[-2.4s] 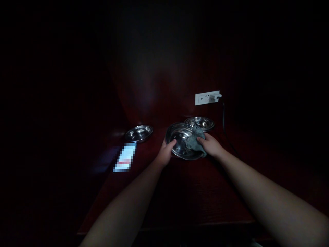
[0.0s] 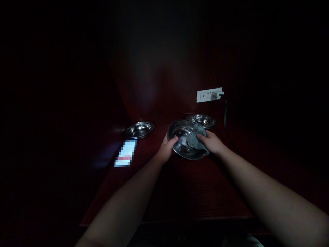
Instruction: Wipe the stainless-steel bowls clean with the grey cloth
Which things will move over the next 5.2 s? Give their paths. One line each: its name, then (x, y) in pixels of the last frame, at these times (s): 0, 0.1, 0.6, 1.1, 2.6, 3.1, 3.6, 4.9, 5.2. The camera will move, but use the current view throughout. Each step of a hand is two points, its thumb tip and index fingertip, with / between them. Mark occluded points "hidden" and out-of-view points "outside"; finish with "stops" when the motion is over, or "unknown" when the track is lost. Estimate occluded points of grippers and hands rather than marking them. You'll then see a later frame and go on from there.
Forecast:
left hand: (179, 136)/(176, 130) (179, 136)/(176, 130) (181, 137)/(172, 127) (175, 136)/(172, 130) (174, 133)/(174, 130) (174, 133)/(176, 131) (171, 133)/(176, 131) (175, 134)/(176, 132) (175, 134)/(176, 132)

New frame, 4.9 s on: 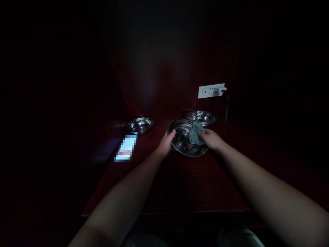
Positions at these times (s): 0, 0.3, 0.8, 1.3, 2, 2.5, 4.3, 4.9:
stainless-steel bowl: (188, 138) (188, 138) (187, 137) (186, 133) stops

